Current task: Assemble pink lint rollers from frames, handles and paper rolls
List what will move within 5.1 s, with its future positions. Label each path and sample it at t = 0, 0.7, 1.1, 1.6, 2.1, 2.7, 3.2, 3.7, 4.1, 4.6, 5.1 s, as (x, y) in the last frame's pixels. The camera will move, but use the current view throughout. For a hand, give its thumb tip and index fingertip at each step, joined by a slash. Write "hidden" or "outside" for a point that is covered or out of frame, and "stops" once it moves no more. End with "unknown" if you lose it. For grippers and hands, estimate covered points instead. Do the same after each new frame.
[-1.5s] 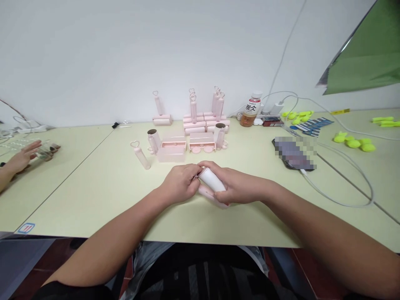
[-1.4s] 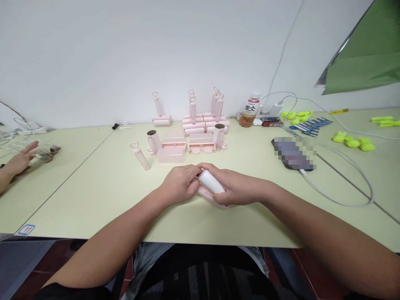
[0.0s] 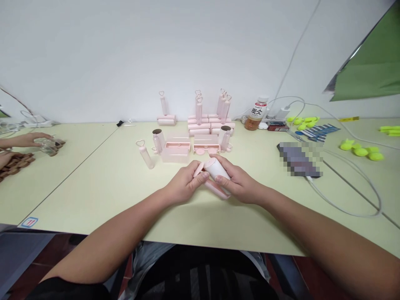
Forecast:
white paper roll: (217, 170) (218, 175) (219, 176) (219, 177) (220, 182) (220, 172) (217, 171) (217, 170) (216, 170) (217, 168) (219, 162)
pink roller frame: (215, 188) (218, 192) (218, 193) (218, 194) (215, 193) (211, 178) (208, 175) (206, 175) (205, 173) (204, 169) (213, 169)
left hand: (208, 173)/(205, 174) (210, 176)/(207, 175) (210, 178)/(208, 175) (211, 179)/(209, 175) (209, 176)/(211, 170) (216, 178)/(213, 176) (214, 177)/(207, 171) (212, 175)/(207, 170) (212, 175)/(208, 166) (211, 173)/(205, 168) (149, 135)/(143, 129)
right hand: (215, 178)/(209, 155) (215, 183)/(206, 166) (215, 185)/(205, 171) (215, 186)/(204, 171) (216, 179)/(204, 168) (216, 171)/(214, 160) (219, 171)/(218, 153) (226, 163)/(222, 153) (221, 167)/(215, 159) (215, 181)/(210, 158) (220, 170)/(219, 156)

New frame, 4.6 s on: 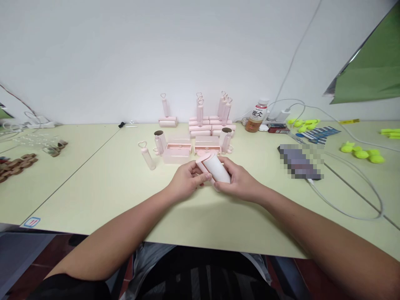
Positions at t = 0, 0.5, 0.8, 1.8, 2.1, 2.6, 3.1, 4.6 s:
white paper roll: (218, 169) (221, 163) (218, 163) (215, 161) (219, 162) stops
pink roller frame: (206, 171) (214, 170) stops
pink handle with loop: (148, 158) (148, 158) (148, 158) (154, 148) (212, 175) (204, 174) (208, 177) (216, 172)
left hand: (212, 174)/(206, 170) (151, 137)/(145, 131) (149, 139)/(141, 133) (168, 144)/(165, 151) (206, 160)/(206, 172) (201, 156)/(205, 168) (206, 168)/(198, 187) (207, 180)/(207, 176)
right hand: (216, 182)/(211, 160) (221, 171)/(220, 157) (220, 170)/(219, 160) (223, 168)/(219, 157) (212, 187)/(204, 173) (208, 188)/(209, 188) (212, 185)/(206, 179) (222, 175)/(218, 165)

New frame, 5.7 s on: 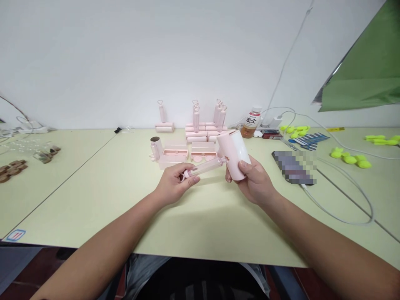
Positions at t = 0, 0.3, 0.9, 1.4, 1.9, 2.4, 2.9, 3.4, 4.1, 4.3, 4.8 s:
white paper roll: (240, 151) (237, 153) (232, 155) (243, 149) (197, 164) (195, 166) (193, 167) (194, 169) (193, 168) hidden hidden
pink roller frame: (229, 157) (224, 159) (222, 160) (236, 158) (208, 162) (201, 173) stops
pink handle with loop: (205, 167) (203, 167) (203, 169) (219, 179) (219, 185) (213, 183) stops
translucent pink roller cover: (173, 163) (173, 163) (173, 163) (173, 163) (177, 163) (177, 165) (182, 157) (187, 160) (190, 166) (193, 171) (193, 171)
left hand: (198, 177)/(196, 173) (197, 175)/(196, 171) (199, 178)/(198, 175) (217, 195)/(219, 183) (177, 168)/(177, 156) (178, 171)/(175, 158) (184, 157)/(184, 153) (189, 165)/(190, 156) (191, 164)/(191, 162) (195, 171)/(195, 163) (198, 177)/(195, 159)
right hand: (238, 161)/(230, 159) (229, 164)/(228, 158) (226, 165)/(225, 159) (217, 174)/(214, 175) (212, 187)/(208, 184) (214, 189)/(207, 184) (212, 188)/(208, 178) (212, 188)/(208, 178) (211, 188)/(205, 179) (211, 189)/(205, 180) (211, 189)/(204, 176)

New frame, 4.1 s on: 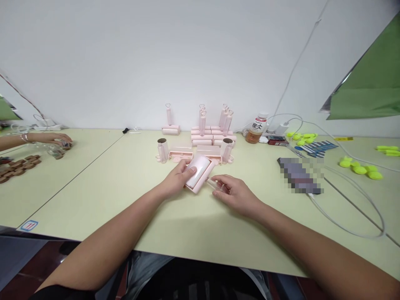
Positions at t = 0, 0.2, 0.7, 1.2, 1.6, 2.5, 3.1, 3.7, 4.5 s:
pink roller frame: (204, 178) (207, 175) (207, 176) (203, 165) (211, 148) (170, 129) stops
pink handle with loop: (217, 187) (217, 188) (217, 187) (229, 193) (210, 122) (169, 117) stops
translucent pink roller cover: (196, 168) (199, 174) (198, 173) (195, 159) (210, 156) (170, 134) stops
white paper roll: (163, 148) (163, 148) (163, 148) (163, 148) (163, 148) (163, 148) (163, 148) (161, 138) (219, 180)
left hand: (197, 167)/(196, 165) (200, 173)/(200, 165) (203, 179)/(200, 162) (217, 192)/(228, 185) (207, 134)/(202, 134) (169, 122)/(165, 117) (168, 119)/(158, 117) (166, 133)/(160, 129) (194, 173)/(188, 163)
right hand: (215, 191)/(209, 182) (215, 193)/(209, 182) (215, 192)/(208, 179) (221, 183)/(221, 168) (228, 181)/(221, 168) (217, 187)/(214, 184) (212, 190)/(210, 189) (212, 192)/(211, 192) (213, 176)/(213, 177)

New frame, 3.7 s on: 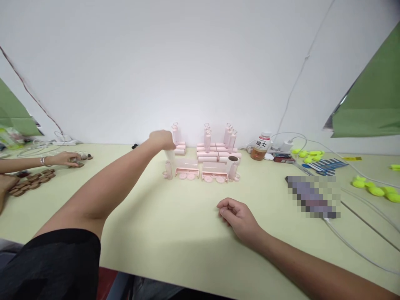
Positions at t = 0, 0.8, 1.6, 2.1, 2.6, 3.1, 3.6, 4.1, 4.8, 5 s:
white paper roll: (170, 156) (227, 199) (222, 202) (221, 204) (220, 206) (218, 209) (220, 205) (223, 203) stops
round pink end cap: (191, 176) hidden (192, 184) (198, 193) (197, 186) (208, 196) (209, 194) (216, 187) (221, 184) (221, 185)
left hand: (174, 150)/(169, 146) (200, 190)/(194, 179) (195, 190)/(195, 182) (197, 196)/(199, 192) (202, 187)/(195, 191) (214, 201)/(200, 201) (215, 207)/(211, 194) (214, 202)/(204, 164) (185, 188)/(185, 178) (187, 186)/(185, 189)
right hand: (220, 211)/(219, 212) (221, 194)/(220, 196) (215, 203)/(218, 202) (214, 205)/(217, 204) (212, 208)/(214, 206) (210, 219)/(207, 208) (211, 212)/(211, 207) (215, 203)/(218, 203) (218, 200)/(223, 204) (218, 200)/(224, 204)

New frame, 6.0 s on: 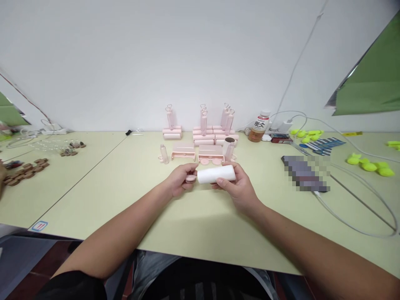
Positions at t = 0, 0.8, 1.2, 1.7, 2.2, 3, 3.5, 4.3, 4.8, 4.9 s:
white paper roll: (216, 174) (212, 179) (213, 179) (210, 181) (209, 181) (220, 172) (218, 172) (218, 174) (215, 176) (215, 178)
round pink end cap: (191, 178) (190, 172) (190, 174) (192, 180) (191, 180) (203, 168) (202, 168) (201, 171) (199, 176) (198, 178)
pink roller frame: (183, 155) (183, 155) (183, 155) (183, 155) (183, 155) (183, 155) (185, 156) (185, 165) (188, 173) (189, 172)
left hand: (199, 166)/(193, 171) (196, 166)/(192, 162) (198, 166)/(194, 162) (194, 157)/(201, 168) (188, 153)/(205, 165) (199, 171)/(203, 154) (196, 164)/(189, 153) (192, 169)/(189, 169) (195, 169)/(192, 167) (199, 168)/(197, 167)
right hand: (216, 178)/(222, 168) (212, 185)/(219, 175) (213, 184)/(219, 175) (211, 186)/(216, 177) (211, 183)/(213, 178) (223, 169)/(222, 169) (221, 169)/(222, 170) (222, 170)/(222, 170) (222, 172)/(220, 173) (220, 172)/(219, 175)

